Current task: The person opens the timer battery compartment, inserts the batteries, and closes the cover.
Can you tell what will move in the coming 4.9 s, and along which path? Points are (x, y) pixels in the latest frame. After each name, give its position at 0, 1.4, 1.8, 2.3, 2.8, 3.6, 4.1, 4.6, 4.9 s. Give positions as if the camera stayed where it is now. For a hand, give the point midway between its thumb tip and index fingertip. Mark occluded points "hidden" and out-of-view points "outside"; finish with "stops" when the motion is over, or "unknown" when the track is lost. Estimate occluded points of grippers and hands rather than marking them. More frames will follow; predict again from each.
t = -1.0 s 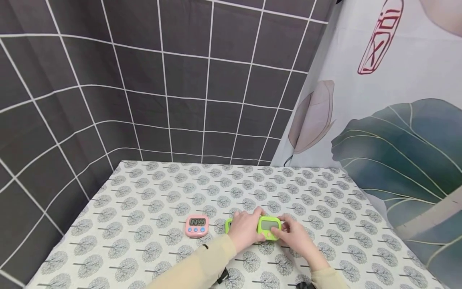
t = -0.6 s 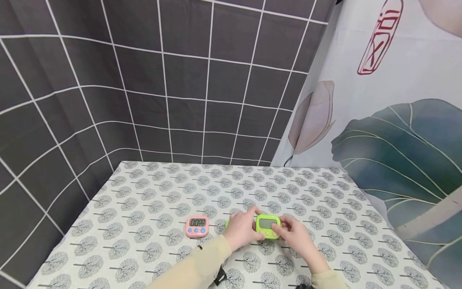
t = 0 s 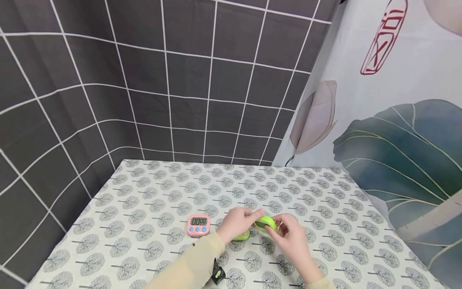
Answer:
green digital timer: (266, 223) (259, 222) (259, 227) (258, 229) (258, 230) (254, 228) stops
green battery cover: hidden (267, 223) (268, 228) (267, 230) (267, 231) (270, 234) (276, 255) stops
right hand: (272, 227) (262, 230) (267, 225) (266, 231) (267, 233) (272, 232) (277, 253) (288, 234) (294, 237)

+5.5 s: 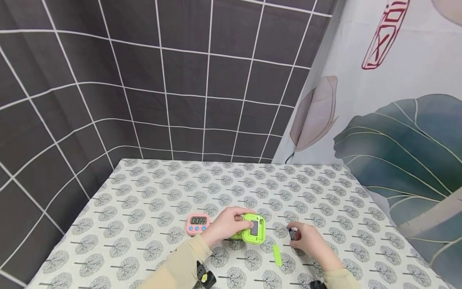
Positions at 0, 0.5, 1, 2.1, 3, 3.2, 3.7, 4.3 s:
small black battery: (292, 234) (292, 235) (275, 224) (258, 230) (262, 234) (263, 235) (262, 232) (260, 232)
right hand: (293, 237) (291, 239) (278, 226) (262, 232) (263, 236) (263, 236) (263, 232) (274, 244)

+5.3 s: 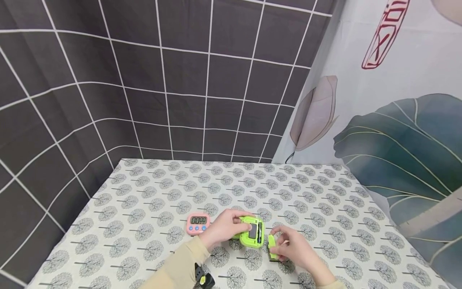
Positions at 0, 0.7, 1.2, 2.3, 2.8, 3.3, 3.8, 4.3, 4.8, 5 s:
green digital timer: (251, 231) (253, 234) (254, 236) (258, 245) (259, 240) (261, 228) stops
green battery cover: (272, 247) (266, 237) (265, 238) (266, 249) (268, 241) (269, 229) hidden hidden hidden hidden
left hand: (257, 224) (258, 227) (259, 229) (265, 238) (266, 232) (263, 223) (266, 221) (268, 233) (266, 229) (267, 229)
right hand: (272, 245) (269, 233) (266, 235) (269, 255) (271, 247) (271, 235) (273, 235) (270, 239) (269, 231) (272, 231)

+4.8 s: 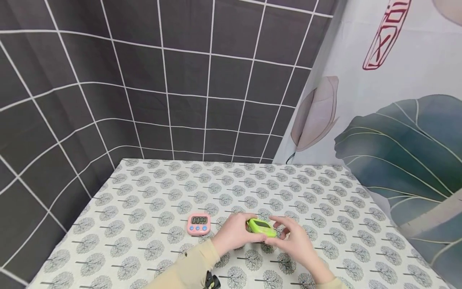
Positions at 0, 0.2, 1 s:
right hand: (270, 231) (273, 231) (279, 235)

